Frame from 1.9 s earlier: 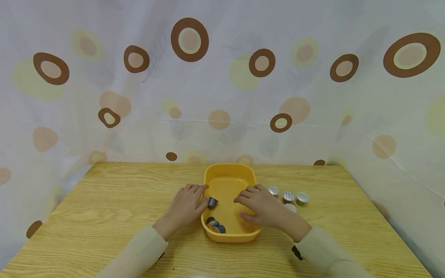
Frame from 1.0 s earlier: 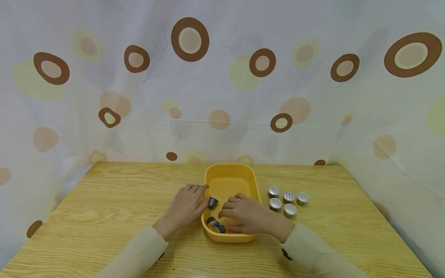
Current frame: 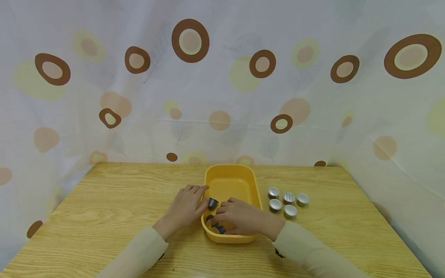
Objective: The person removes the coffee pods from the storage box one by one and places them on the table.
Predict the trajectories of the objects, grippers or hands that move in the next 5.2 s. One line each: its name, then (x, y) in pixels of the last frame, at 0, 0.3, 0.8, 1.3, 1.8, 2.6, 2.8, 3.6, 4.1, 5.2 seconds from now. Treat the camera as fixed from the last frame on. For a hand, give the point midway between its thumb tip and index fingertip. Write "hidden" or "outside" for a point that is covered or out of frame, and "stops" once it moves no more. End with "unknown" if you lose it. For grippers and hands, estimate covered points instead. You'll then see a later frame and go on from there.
dark coffee pod with silver lid: (219, 229) (219, 229) (219, 229) (221, 227) (222, 228) (224, 226) (225, 223) (234, 209) (243, 199) (279, 194)
right hand: (223, 227) (223, 227) (223, 228) (225, 226) (224, 225) (227, 223) (228, 222) (237, 208) (247, 197) (281, 193)

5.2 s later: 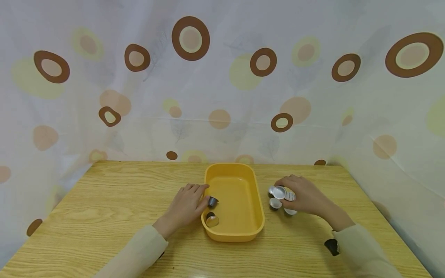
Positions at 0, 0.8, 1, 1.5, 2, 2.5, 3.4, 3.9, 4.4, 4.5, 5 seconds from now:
dark coffee pod with silver lid: (279, 193) (299, 199) (304, 202) (306, 207) stops
right hand: (281, 192) (298, 197) (303, 200) (306, 206) (306, 208) (306, 209) (306, 209) (307, 208) (307, 202) (305, 201) (292, 197)

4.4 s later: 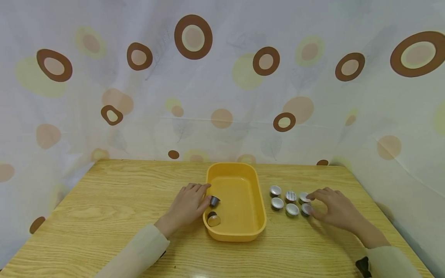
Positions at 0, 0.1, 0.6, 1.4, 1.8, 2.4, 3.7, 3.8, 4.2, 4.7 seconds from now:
right hand: (309, 203) (307, 201) (294, 197) (269, 194) (258, 199) (243, 206) (221, 216) stops

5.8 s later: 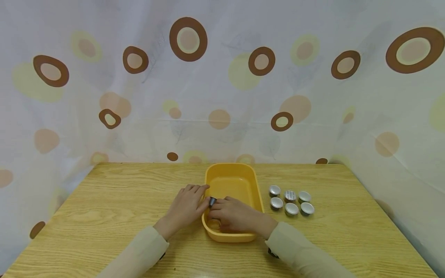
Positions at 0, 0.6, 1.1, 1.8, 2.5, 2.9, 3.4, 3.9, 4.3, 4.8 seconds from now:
dark coffee pod with silver lid: (214, 223) (217, 223) (221, 218) (231, 206) (245, 195) (257, 193) (271, 197) (275, 205) (274, 210) (273, 214)
right hand: (219, 221) (221, 221) (223, 215) (233, 204) (247, 195) (259, 192) (271, 196) (275, 203) (275, 208) (272, 212)

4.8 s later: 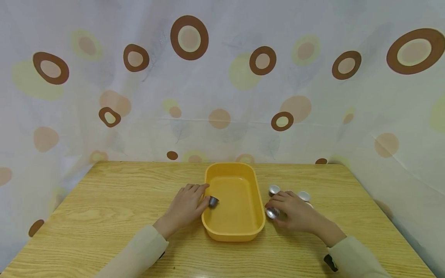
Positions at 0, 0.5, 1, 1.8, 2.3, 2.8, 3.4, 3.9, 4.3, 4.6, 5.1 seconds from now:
right hand: (272, 212) (271, 213) (271, 212) (270, 203) (263, 196) (249, 196) (237, 199) (229, 200) (224, 201) (222, 200) (220, 199)

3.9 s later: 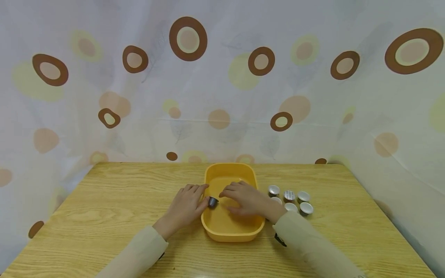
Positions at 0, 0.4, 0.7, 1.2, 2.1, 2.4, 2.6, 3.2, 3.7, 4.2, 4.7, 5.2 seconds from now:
dark coffee pod with silver lid: (213, 202) (213, 202) (213, 202) (213, 203) (217, 206) (217, 207) (217, 207) (218, 209) (223, 207) (228, 204) (239, 201) (252, 196)
right hand: (228, 200) (223, 201) (221, 200) (219, 200) (221, 201) (222, 202) (222, 203) (223, 205) (225, 204) (230, 202) (239, 200) (252, 195)

